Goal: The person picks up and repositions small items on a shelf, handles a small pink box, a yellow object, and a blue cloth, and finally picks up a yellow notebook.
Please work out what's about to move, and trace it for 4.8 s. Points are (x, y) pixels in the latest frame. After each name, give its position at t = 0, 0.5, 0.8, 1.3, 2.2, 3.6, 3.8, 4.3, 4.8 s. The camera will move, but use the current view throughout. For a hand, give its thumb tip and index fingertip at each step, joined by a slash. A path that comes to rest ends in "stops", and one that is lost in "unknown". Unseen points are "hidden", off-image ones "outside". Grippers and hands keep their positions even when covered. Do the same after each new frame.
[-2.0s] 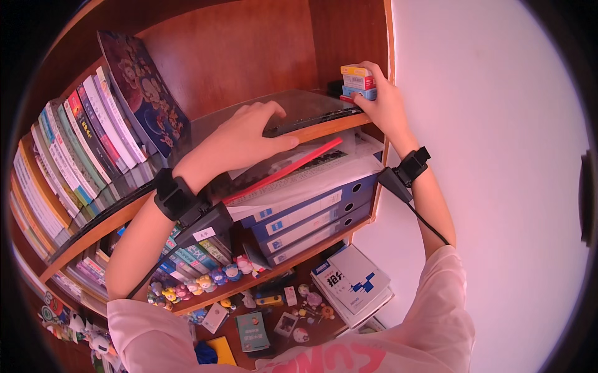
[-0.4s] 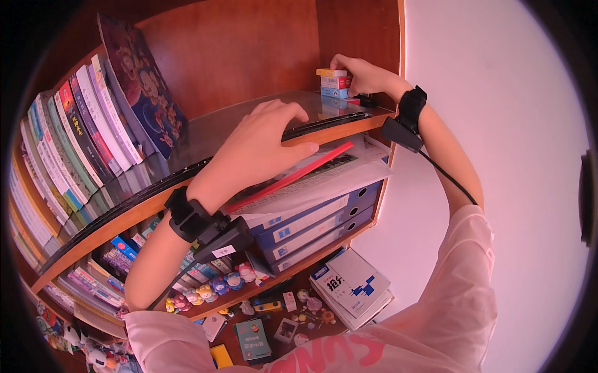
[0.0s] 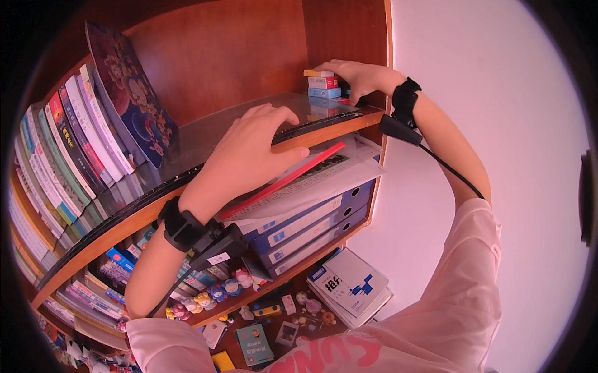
black stapler: (346, 90) (346, 90) (346, 90) (344, 92) (360, 96) (370, 97) (376, 98) (346, 291) (271, 359)
small pink and yellow staple box: (319, 74) (303, 72) (294, 72) (296, 74) (296, 74) (296, 74) (296, 74) hidden hidden
stack of small red and blue boxes: (324, 88) (313, 86) (309, 85) (300, 86) stops
left hand: (300, 151)/(290, 124) (303, 152)/(293, 126) (305, 155)/(294, 128) (300, 153)/(293, 128) (303, 152)/(295, 128) (300, 147)/(292, 125) (301, 141)/(292, 121) (335, 301)/(343, 274) outside/(255, 361)
right hand: (352, 104)/(319, 74) (338, 98)/(312, 71) (334, 97)/(310, 72) (353, 99)/(338, 83) (344, 91)/(336, 103) (357, 95)/(356, 82) (365, 95)/(364, 75) (348, 288)/(359, 268) (284, 355)/(276, 343)

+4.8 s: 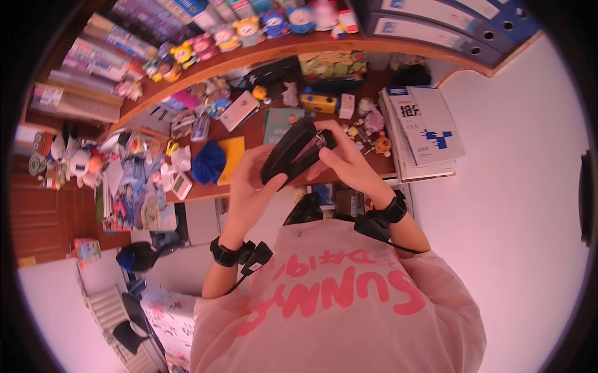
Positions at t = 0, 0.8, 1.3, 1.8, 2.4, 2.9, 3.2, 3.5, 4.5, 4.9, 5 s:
black stapler: (297, 152) (288, 206) (252, 221) (260, 199) (231, 184) (221, 169) (209, 166) stops
left hand: (283, 177)/(273, 148) (246, 200)/(245, 168) (153, 256)/(171, 204) (213, 202)/(217, 191) (200, 182)/(203, 176) (194, 172)/(198, 166) (187, 158)/(186, 152) (180, 91)/(183, 82) unknown
right hand: (320, 152)/(317, 130) (335, 187)/(336, 167) (338, 237)/(350, 185) (290, 196)/(296, 175) (256, 188)/(258, 176) (250, 171)/(252, 156) (234, 181)/(230, 169) (424, 27)/(408, 6) unknown

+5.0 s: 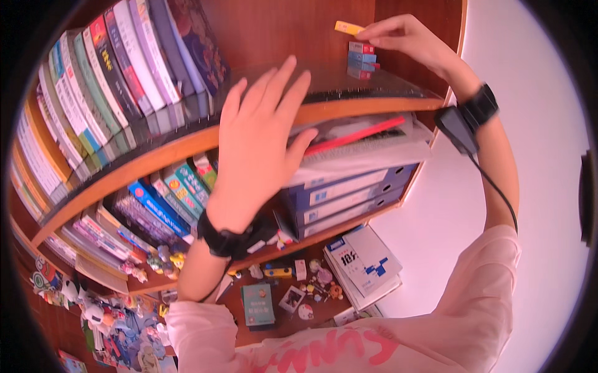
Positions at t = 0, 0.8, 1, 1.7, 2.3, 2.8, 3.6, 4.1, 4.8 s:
small pink and yellow staple box: (349, 29) (260, 329) (237, 344) (186, 341) (183, 329) (181, 332) (185, 332) stops
left hand: (308, 127)/(308, 77) (265, 341)/(250, 320) (241, 355)/(226, 338) (187, 349)/(181, 336) (178, 336)/(177, 328) (178, 332)/(180, 331) stops
right hand: (376, 44)/(364, 43) (281, 332)/(282, 317) (256, 346)/(258, 333) (199, 342)/(202, 332) (193, 334)/(190, 319) (187, 339)/(184, 326) (198, 334)/(194, 334) (198, 339)/(198, 339) (197, 341)/(196, 338)

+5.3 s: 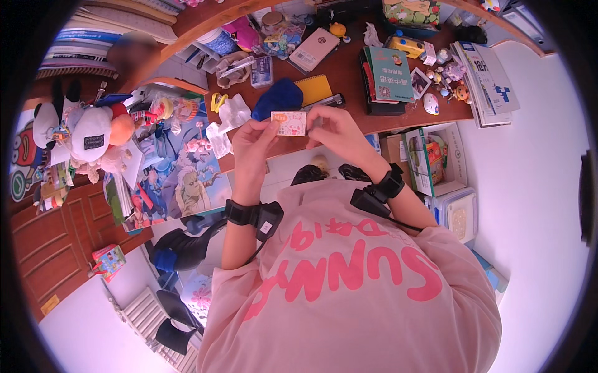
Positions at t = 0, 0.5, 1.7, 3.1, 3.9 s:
small pink and yellow staple box: (289, 123) (288, 125) (286, 117) (284, 109) (282, 95)
left hand: (272, 124)/(271, 126) (272, 126)/(268, 128) (269, 122)/(268, 120) (270, 108)/(271, 109) (272, 93)/(266, 95)
right hand: (311, 134)/(309, 130) (308, 138)/(316, 133) (322, 128)/(310, 117) (316, 119)/(300, 111) (304, 98)/(296, 92)

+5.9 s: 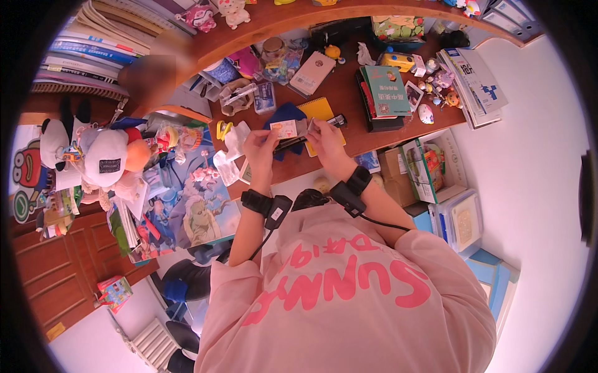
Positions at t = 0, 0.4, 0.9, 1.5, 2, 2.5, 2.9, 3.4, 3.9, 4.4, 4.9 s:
small pink and yellow staple box: (284, 130) (291, 130) (302, 123) (302, 105) (302, 94) (318, 90) (308, 102) (306, 100) (321, 105) stops
strip of metal staples: (310, 126) (318, 107) (316, 105) (318, 98) hidden hidden hidden hidden (341, 113) (330, 123) (327, 124)
left hand: (275, 132)/(271, 133) (280, 133)/(279, 133) (291, 127)/(289, 127) (289, 112)/(291, 112) (293, 105)/(293, 102) (307, 102)/(304, 93) (300, 112)/(296, 104) (301, 106)/(295, 100) (316, 106)/(312, 102) (332, 127)/(331, 114) (326, 129)/(324, 124)
right hand: (316, 120)/(311, 121) (327, 100)/(321, 101) (324, 98)/(316, 99) (328, 83)/(323, 84) (336, 77)/(330, 76) (343, 85)/(335, 80) (333, 93)/(324, 87) (330, 92)/(324, 90) (345, 102)/(343, 103) (332, 124)/(328, 117) (349, 131)/(344, 119)

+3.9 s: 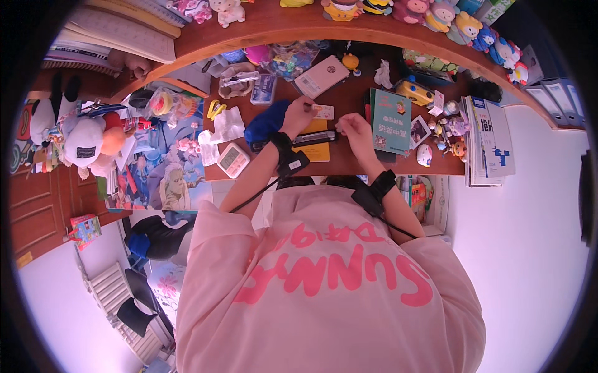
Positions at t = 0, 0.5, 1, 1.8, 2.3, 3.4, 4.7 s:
black stapler: (301, 140) (301, 140) (300, 140) (296, 142) (296, 141) (309, 136) (324, 138)
strip of metal staples: (338, 128) (321, 135) (319, 135) (321, 136) (322, 136) hidden hidden
left hand: (317, 112)/(315, 106) (321, 141)/(325, 128) (317, 140)/(316, 133) (320, 142)/(319, 134) (313, 149)/(311, 140) (303, 143)/(302, 126) (317, 148)/(321, 131)
right hand: (346, 118)/(344, 118) (324, 137)/(323, 128) (339, 148)/(339, 136) (333, 148)/(329, 130) (334, 147)/(330, 128) (337, 146)/(328, 126) (328, 148)/(327, 127)

